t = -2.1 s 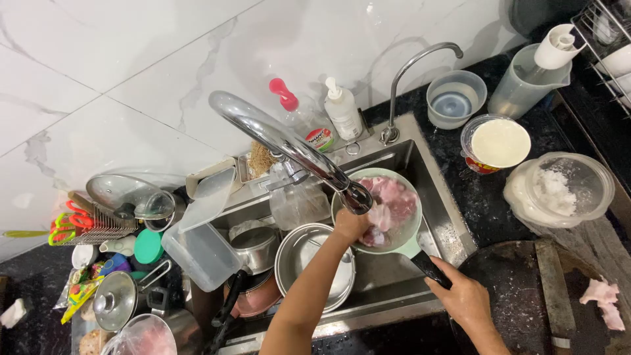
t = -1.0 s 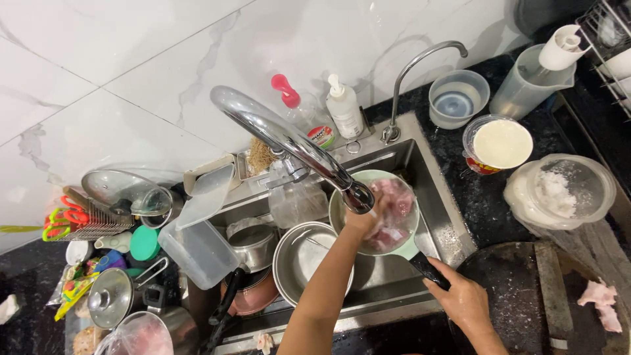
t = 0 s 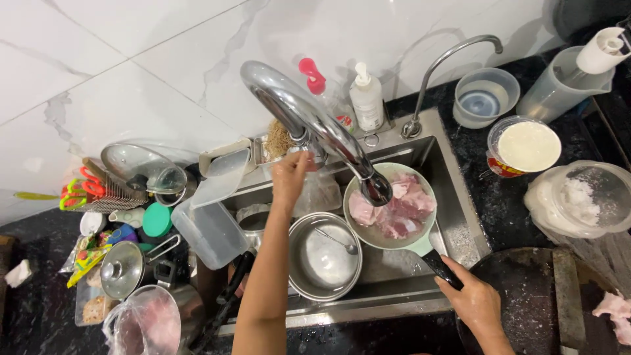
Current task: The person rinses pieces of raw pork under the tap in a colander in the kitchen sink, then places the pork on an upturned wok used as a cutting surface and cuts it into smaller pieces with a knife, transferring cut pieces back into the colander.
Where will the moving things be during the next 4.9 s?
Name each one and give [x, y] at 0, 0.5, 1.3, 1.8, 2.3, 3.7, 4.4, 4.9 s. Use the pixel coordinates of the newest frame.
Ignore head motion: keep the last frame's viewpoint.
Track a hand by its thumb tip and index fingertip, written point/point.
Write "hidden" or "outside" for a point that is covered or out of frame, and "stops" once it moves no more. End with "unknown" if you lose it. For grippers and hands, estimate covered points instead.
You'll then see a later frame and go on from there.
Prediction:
pale green pan with black handle: [389, 206] [389, 208] [388, 208] [388, 210] [388, 208] [387, 207] [405, 192] [411, 183]
pile of raw pork pieces: [395, 208] [402, 203] [398, 206] [398, 215] [400, 209] [406, 208] [419, 186] [423, 170]
left hand: [308, 156]/[311, 155] [386, 211]/[387, 187] [396, 202]/[381, 190] [406, 191]/[406, 186] [394, 209]/[390, 197] [416, 229]/[397, 200] [434, 204]/[415, 176] [442, 188]/[423, 171]
right hand: [437, 279]/[445, 255] [437, 281]/[445, 257] [437, 282]/[444, 258] [437, 283]/[444, 259] [437, 282]/[444, 258] [437, 273]/[442, 250] [479, 244]/[472, 216] [487, 225]/[474, 196]

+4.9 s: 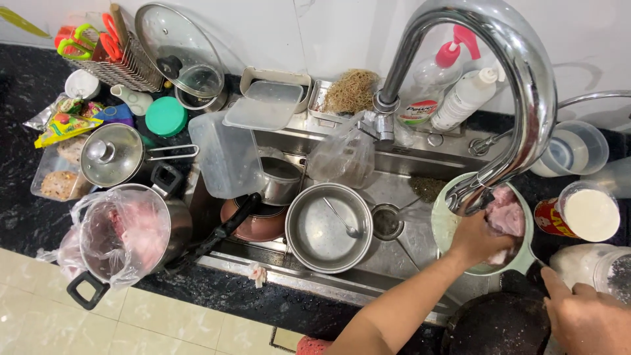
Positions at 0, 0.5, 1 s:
pale green pan with black handle: [482, 224] [475, 214] [455, 219]
pile of raw pork pieces: [501, 218] [495, 209] [479, 228]
left hand: [512, 244]/[495, 217] [509, 234]/[492, 195] [480, 246]/[469, 206]
right hand: [549, 304]/[549, 271] [539, 289]/[541, 254] [502, 295]/[512, 274]

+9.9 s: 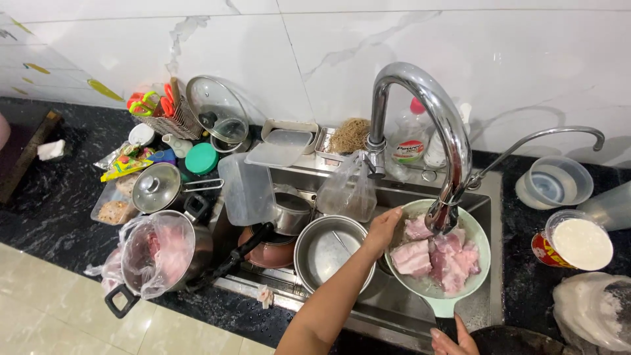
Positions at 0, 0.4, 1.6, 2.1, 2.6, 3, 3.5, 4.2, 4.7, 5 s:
pale green pan with black handle: [438, 251] [441, 253] [440, 254] [452, 246] [451, 244] [463, 248] [466, 253] [473, 255] [470, 259] [468, 262]
pile of raw pork pieces: [439, 256] [442, 258] [454, 263] [470, 252] [465, 252] [470, 253] [467, 255] [462, 256] [449, 253] [451, 256]
left hand: [399, 211]/[405, 209] [415, 221]/[417, 213] [444, 250]/[426, 219] [478, 270]/[454, 231] [473, 254]/[450, 225] [483, 253]/[454, 222] [481, 252]/[449, 224] [477, 251]/[447, 226] [463, 248]/[439, 228] [466, 249]/[441, 230]
right hand: [434, 331]/[439, 308] [437, 332]/[446, 310] [434, 334]/[447, 309] [450, 322]/[469, 296] [454, 323]/[479, 295] [471, 329]/[491, 296] [484, 336]/[499, 299] [491, 350]/[497, 308] unknown

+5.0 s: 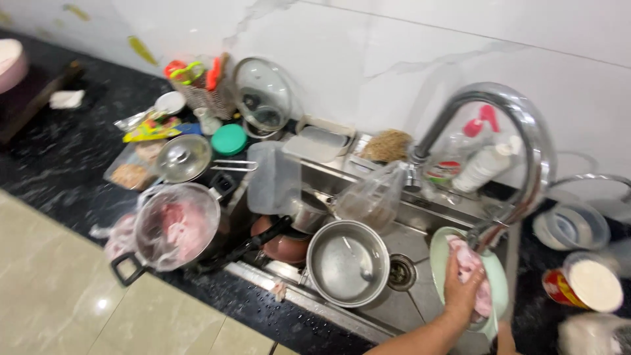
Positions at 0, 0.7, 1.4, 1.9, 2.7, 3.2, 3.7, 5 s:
pale green pan with black handle: [478, 285] [478, 291] [475, 303] [508, 303] [459, 262] [453, 274] [536, 295] [575, 296]
pile of raw pork pieces: [471, 274] [478, 285] [477, 295] [581, 298] stops
red and yellow tub with clear plastic rim: [584, 284] [584, 284] [584, 284] [584, 284] [584, 284] [588, 287] outside outside
left hand: [485, 271]/[461, 247] [487, 281]/[467, 259] [493, 291]/[471, 264] [494, 305]/[496, 291] [422, 279]/[422, 282] [409, 285]/[413, 277] [483, 293]/[480, 289] [514, 287]/[493, 272]

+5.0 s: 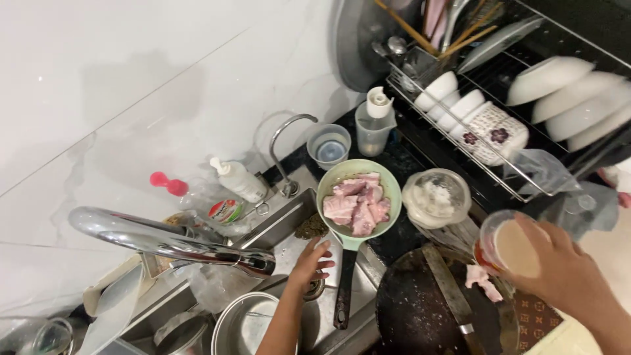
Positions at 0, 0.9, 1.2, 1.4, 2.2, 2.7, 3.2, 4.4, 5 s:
red and yellow tub with clear plastic rim: [510, 247] hidden hidden hidden [473, 251] [484, 244] [465, 240] [293, 294] [287, 352]
chrome tap lever: [189, 264] [189, 264] [187, 262] [199, 261] [203, 255] [203, 255] [203, 255] [189, 270] [198, 256]
left hand: [328, 244]/[321, 238] [274, 302]/[282, 297] [247, 344]/[256, 333] [252, 337]/[260, 328] [262, 317]/[269, 313] [254, 312]/[261, 307] [244, 298]/[248, 292] [197, 271]/[191, 259] [206, 255]/[194, 243]
right hand: [516, 282]/[501, 239] [317, 257]/[316, 253] [182, 296]/[166, 270] [190, 279]/[183, 273] [433, 270]/[446, 242] [530, 266]/[536, 264] [480, 247]/[477, 244] [301, 269]/[299, 268] [284, 312]/[287, 314]

